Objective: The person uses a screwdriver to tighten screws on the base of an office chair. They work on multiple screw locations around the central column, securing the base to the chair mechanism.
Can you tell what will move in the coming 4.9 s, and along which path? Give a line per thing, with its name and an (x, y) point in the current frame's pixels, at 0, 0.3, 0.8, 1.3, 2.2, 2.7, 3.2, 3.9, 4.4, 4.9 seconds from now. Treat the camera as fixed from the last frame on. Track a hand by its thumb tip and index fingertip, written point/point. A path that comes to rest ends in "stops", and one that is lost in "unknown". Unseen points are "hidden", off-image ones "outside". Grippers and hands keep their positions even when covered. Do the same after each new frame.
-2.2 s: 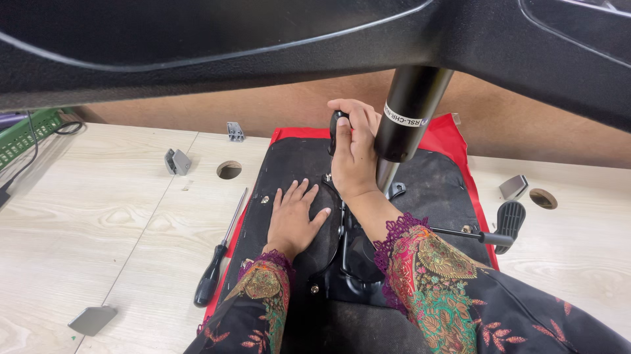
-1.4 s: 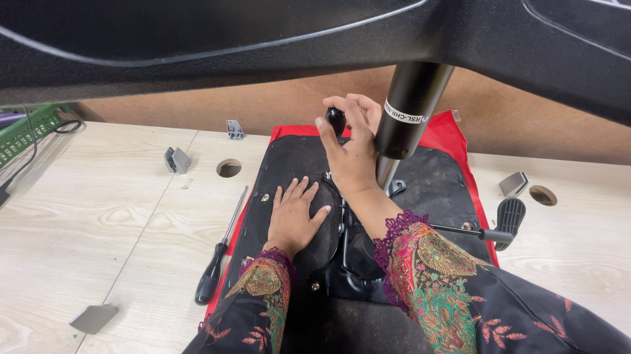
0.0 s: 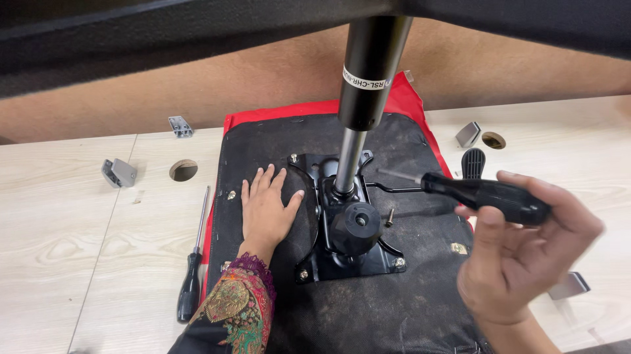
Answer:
black-handled screwdriver: (463, 192) (405, 190) (382, 199) stops
left hand: (301, 194)/(281, 170) (298, 192)/(282, 170) (298, 166)/(292, 153) (293, 157)/(293, 148) (296, 157)/(292, 149) (297, 158)/(290, 160) (297, 157)/(301, 154) (296, 157)/(301, 151) (302, 156)/(290, 157) (298, 155)/(298, 152)
right hand: (484, 207)/(532, 189) (408, 209)/(430, 199) (382, 225)/(400, 223) (417, 209)/(424, 215) (431, 201)/(449, 177) (422, 202)/(432, 177) (421, 203)/(433, 179) (417, 205)/(431, 179) stops

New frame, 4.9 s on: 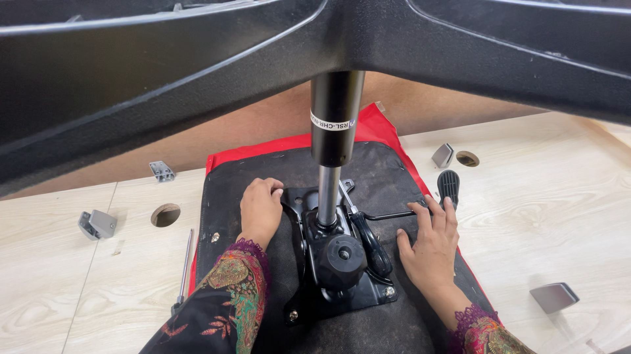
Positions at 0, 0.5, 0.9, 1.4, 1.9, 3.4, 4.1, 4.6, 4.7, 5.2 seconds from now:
left hand: (280, 189)/(280, 186) (278, 191)/(283, 187) (285, 190)/(273, 184) (279, 188)/(280, 185) (273, 189)/(279, 180) (277, 191)/(277, 180) (277, 191)/(277, 182) (282, 191)/(267, 176) (278, 191)/(276, 176) (284, 191)/(266, 179)

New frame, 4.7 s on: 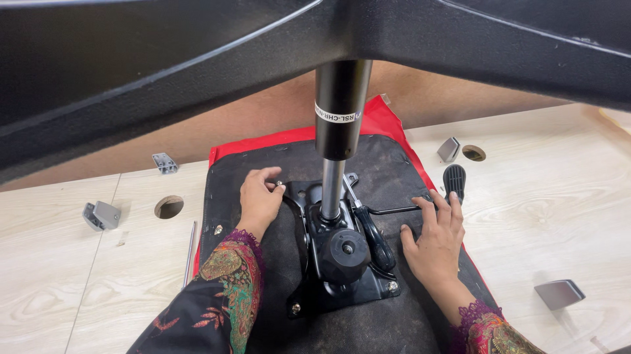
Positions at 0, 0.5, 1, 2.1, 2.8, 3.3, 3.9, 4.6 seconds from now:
left hand: (282, 186)/(279, 171) (288, 186)/(270, 174) (281, 187)/(275, 184) (282, 185)/(279, 176) stops

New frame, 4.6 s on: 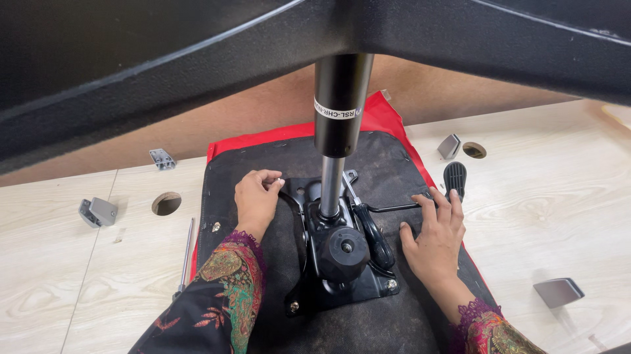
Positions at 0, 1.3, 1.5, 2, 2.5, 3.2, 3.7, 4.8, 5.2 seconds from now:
black-handled screwdriver: (366, 221) (366, 221) (366, 221) (366, 221) (366, 221) (366, 221) (363, 238) (311, 296) (253, 185)
brass-colored screw: (279, 180) (277, 176) (286, 173) (337, 224) (380, 194) (391, 227) hidden hidden hidden
left hand: (282, 181)/(278, 175) (273, 164)/(267, 177) (279, 163)/(278, 178) (329, 216)/(323, 229) (350, 201)/(346, 215) (295, 217)/(300, 230) (295, 219)/(299, 233) (290, 229)/(288, 235) (242, 239)/(215, 228)
right hand: (404, 225)/(415, 197) (403, 226)/(415, 197) (400, 227)/(414, 196) (360, 217)/(350, 216) (387, 206)/(386, 197) (395, 233)/(398, 230) (387, 234)/(389, 230) (348, 218)/(358, 177) (264, 177)/(272, 131)

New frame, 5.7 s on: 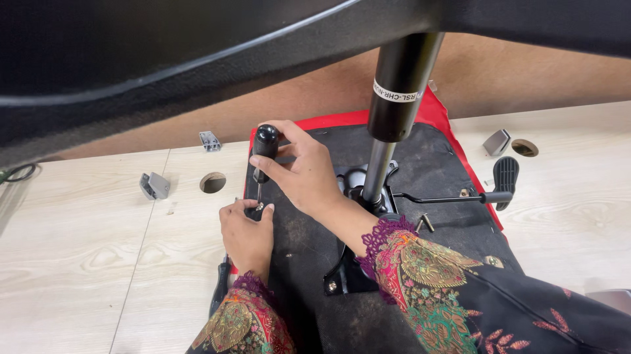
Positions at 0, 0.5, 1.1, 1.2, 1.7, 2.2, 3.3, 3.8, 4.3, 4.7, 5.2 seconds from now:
black-handled screwdriver: (263, 159) (258, 161) (258, 162) (254, 164) (253, 165) (251, 166) (258, 163) (261, 165) (259, 167) stops
right hand: (253, 161)/(258, 132) (249, 164)/(253, 134) (251, 166)/(255, 128) (250, 167)/(252, 130) (256, 166)/(239, 132) (247, 160)/(234, 133) (263, 148)/(249, 131) (260, 149)/(252, 135) (255, 156)/(253, 135) (264, 150)/(255, 136) (256, 151)/(254, 134)

